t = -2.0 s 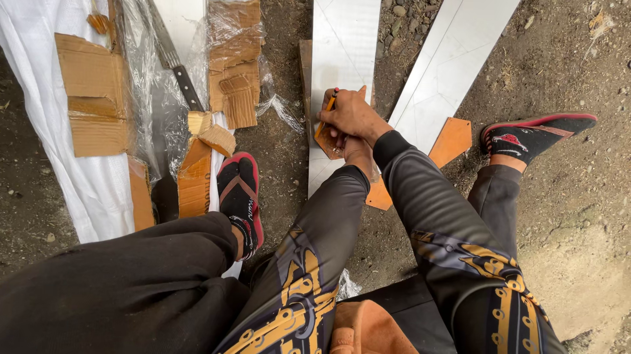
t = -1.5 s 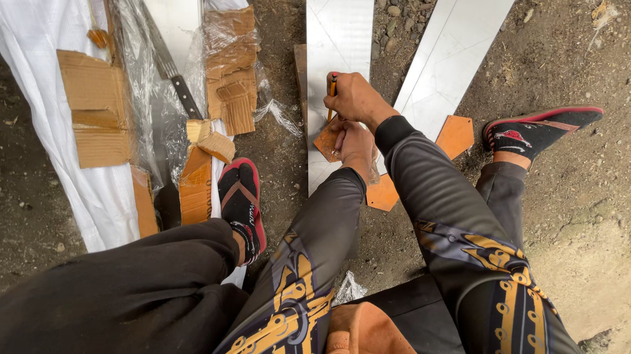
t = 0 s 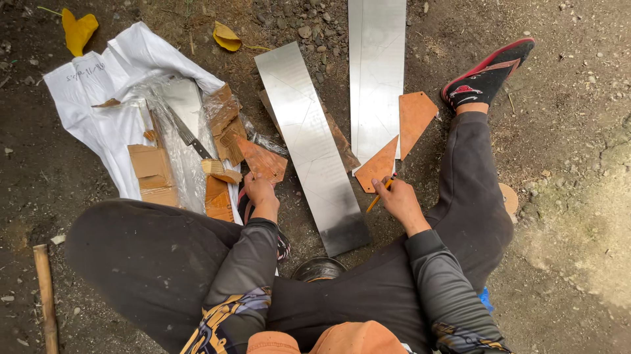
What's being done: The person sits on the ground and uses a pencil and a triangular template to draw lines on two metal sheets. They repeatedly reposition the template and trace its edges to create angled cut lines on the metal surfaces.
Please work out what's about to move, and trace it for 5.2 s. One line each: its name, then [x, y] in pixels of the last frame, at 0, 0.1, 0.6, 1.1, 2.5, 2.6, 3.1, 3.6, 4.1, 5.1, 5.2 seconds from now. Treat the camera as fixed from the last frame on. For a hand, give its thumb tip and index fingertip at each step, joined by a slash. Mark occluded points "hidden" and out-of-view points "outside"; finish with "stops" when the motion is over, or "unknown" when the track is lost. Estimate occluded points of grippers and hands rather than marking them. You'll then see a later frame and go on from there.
yellow pencil: [379, 196] [379, 198] [405, 179] [416, 179] [456, 178] [500, 192] [525, 285] [531, 241] [524, 290] [461, 228] [449, 209]
orange triangular template: [262, 161] [268, 160] [380, 189] [393, 184] [435, 170] [488, 173] [540, 270] [527, 234] [519, 279] [451, 222] [439, 205]
single metal sheet: [312, 148] [312, 148] [312, 148] [312, 148] [310, 131] [310, 134] [298, 138] [308, 137] stops
left hand: [260, 175]/[259, 170] [263, 173]/[262, 168] [366, 198]/[365, 193] [294, 201]/[293, 209] [290, 177]/[292, 184] [289, 179]/[291, 186] [322, 170]/[301, 160] [578, 231]/[576, 195] outside [386, 276]/[380, 264] [386, 258]/[379, 247]
right hand: [374, 182]/[382, 195] [375, 180]/[381, 194] [393, 179]/[385, 183] [409, 175]/[402, 178] [458, 167]/[449, 167] [512, 181]/[506, 174] [560, 276]/[560, 273] [549, 239]/[544, 240] [538, 277]/[534, 273] [456, 225]/[454, 224] [451, 202]/[450, 200]

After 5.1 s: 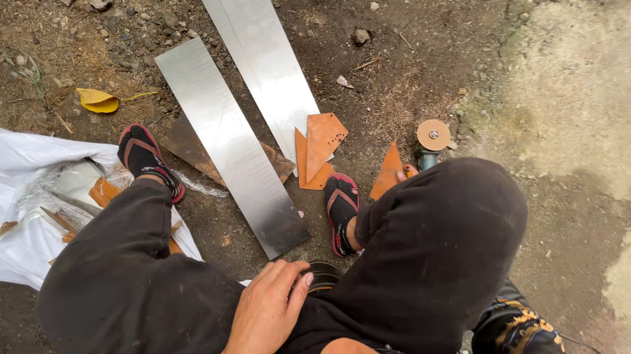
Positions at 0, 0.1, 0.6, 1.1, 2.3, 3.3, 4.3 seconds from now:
yellow pencil: [406, 171] [389, 157] [368, 137] [360, 145] [113, 242] [170, 24] [170, 24]
orange triangular template: [388, 174] [371, 163] [349, 141] [344, 129] [68, 262] hidden hidden
narrow orange triangular template: [309, 170] [309, 170] [324, 165] [338, 154] hidden hidden hidden
wide orange angular template: [323, 140] [323, 140] [323, 140] [344, 121] hidden hidden hidden
single metal sheet: [233, 148] [233, 148] [233, 148] [233, 148] [233, 148] [233, 148] [255, 141]
stacked pair of metal sheets: [264, 65] [264, 65] [264, 65] [264, 65] hidden [321, 10] [303, 13]
rusty brown flat slab: [222, 155] [222, 155] [222, 155] [222, 155] [222, 155] [222, 155] [255, 133]
left hand: [310, 277]/[304, 266] [308, 257]/[301, 247] [324, 149]/[301, 141] [344, 134]/[327, 125] [55, 261]/[43, 245] [252, 74]/[236, 70] [232, 135]/[241, 146]
right hand: [393, 175]/[392, 174] [380, 156]/[379, 154] [358, 133]/[355, 134] [348, 134]/[347, 134] [41, 218]/[85, 207] [361, 57]/[369, 54] [346, 51]/[349, 60]

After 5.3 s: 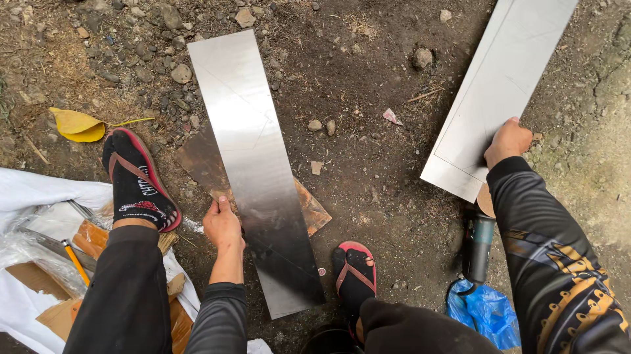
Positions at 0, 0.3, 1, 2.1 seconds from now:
single metal sheet: [256, 175] [266, 171] [288, 156] [306, 164]
stacked pair of metal sheets: [503, 84] [481, 90] [456, 121] [456, 121]
rusty brown flat slab: [251, 187] [256, 183] [266, 163] [281, 170]
angle grinder: [480, 236] [480, 236] [480, 236] [473, 252]
left hand: [222, 195]/[223, 193] [228, 190]/[227, 187] [242, 179]/[240, 174] [262, 222]/[264, 228]
right hand: [514, 117]/[511, 126] [470, 129]/[486, 119] [341, 181]/[334, 184] [459, 254]/[467, 261]

